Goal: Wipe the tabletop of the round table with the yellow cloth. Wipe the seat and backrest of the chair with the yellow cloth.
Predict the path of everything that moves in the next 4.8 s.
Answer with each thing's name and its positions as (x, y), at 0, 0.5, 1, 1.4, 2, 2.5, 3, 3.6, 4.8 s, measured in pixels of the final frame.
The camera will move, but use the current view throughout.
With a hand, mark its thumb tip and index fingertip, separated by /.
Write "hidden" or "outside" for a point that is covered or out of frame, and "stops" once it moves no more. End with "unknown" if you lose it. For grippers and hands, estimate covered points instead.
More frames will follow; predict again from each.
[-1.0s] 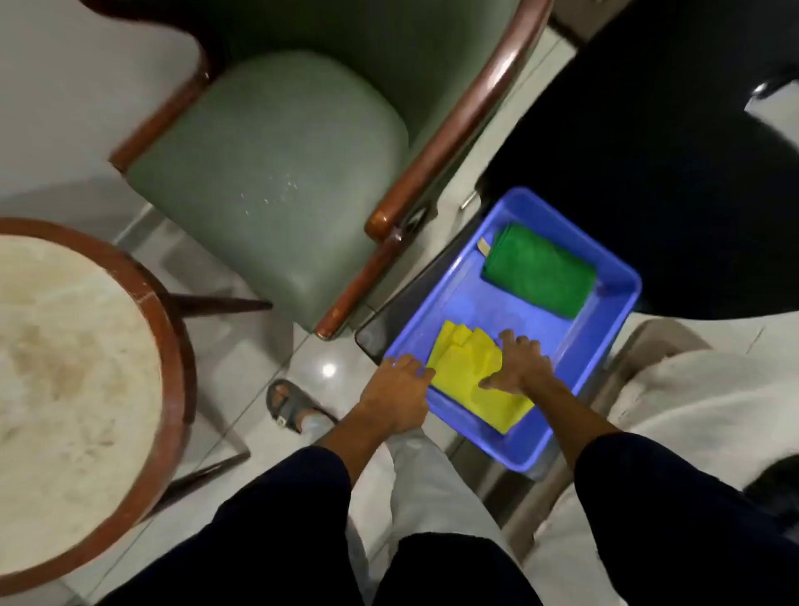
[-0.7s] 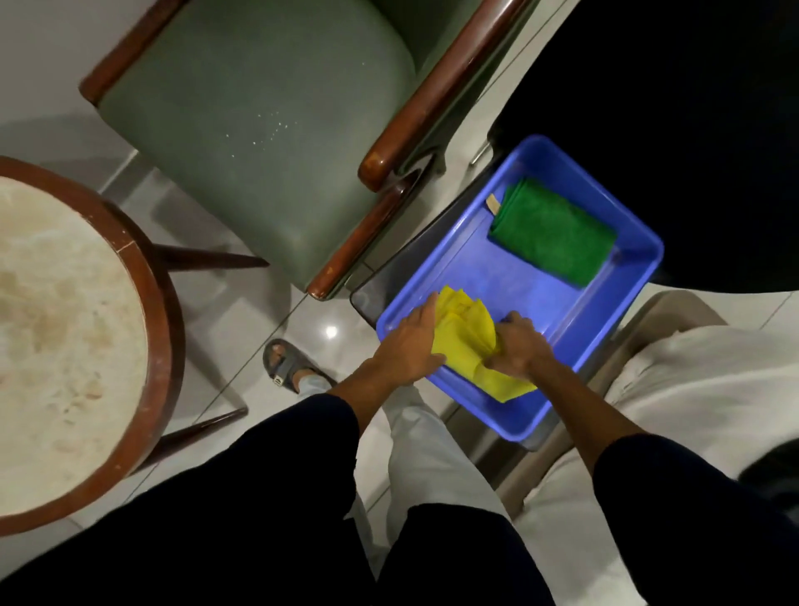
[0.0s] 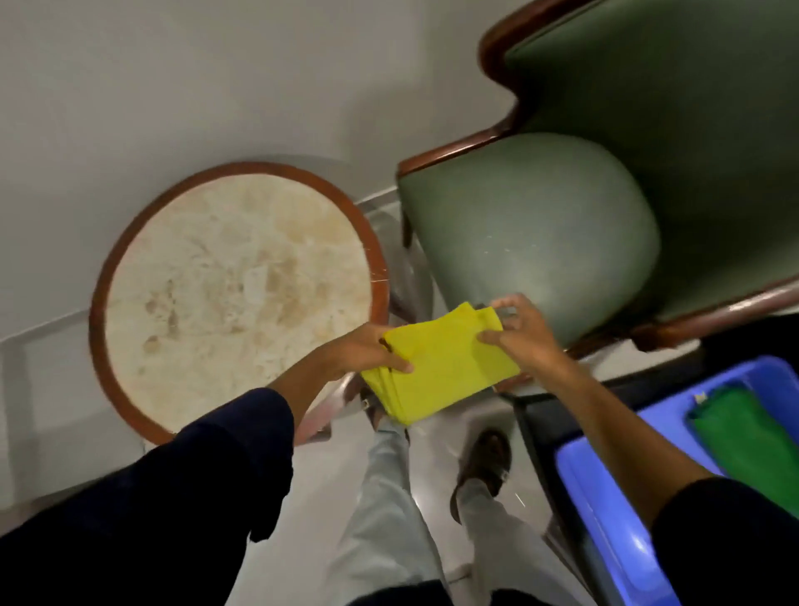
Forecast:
yellow cloth: (441, 361) (363, 294) (307, 275) (380, 271) (485, 252) (497, 201) (492, 232) (521, 277) outside
left hand: (412, 370)/(415, 347) (276, 278)/(263, 256) (262, 280)/(255, 258) (275, 270)/(266, 252) (418, 252)/(410, 228) (414, 246)/(406, 221) (443, 236)/(437, 212) (449, 234)/(440, 217) outside
right hand: (477, 343)/(487, 314) (344, 276)/(388, 269) (286, 285)/(291, 256) (379, 272)/(376, 248) (459, 269)/(456, 246) (491, 199)/(503, 182) (473, 246)/(474, 223) (491, 281)/(510, 260) outside

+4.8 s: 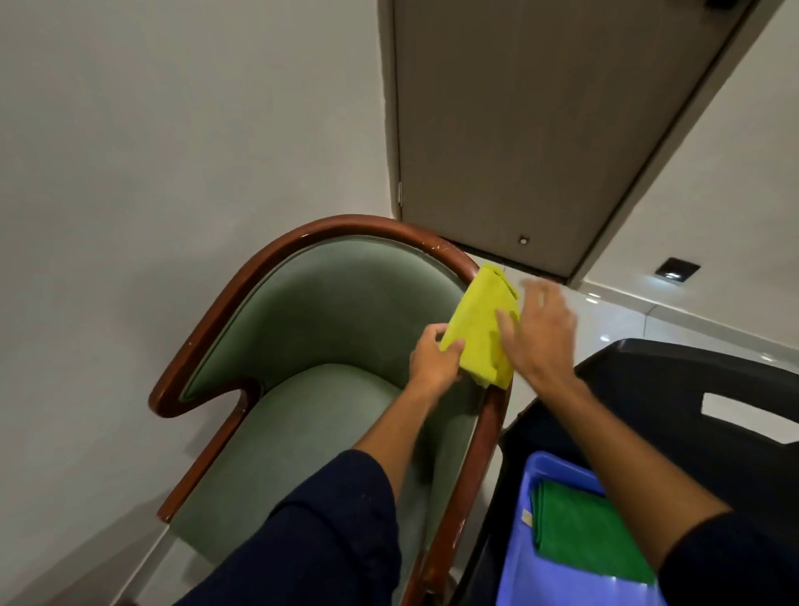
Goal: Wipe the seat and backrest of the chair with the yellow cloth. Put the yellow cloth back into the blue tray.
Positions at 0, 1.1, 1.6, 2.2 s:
yellow cloth: (483, 326) (380, 263) (439, 423) outside
left hand: (461, 341)/(454, 333) (259, 310)/(231, 280) (414, 419)/(416, 431) outside
right hand: (498, 312)/(524, 283) (381, 274)/(364, 246) (468, 396)/(476, 376) outside

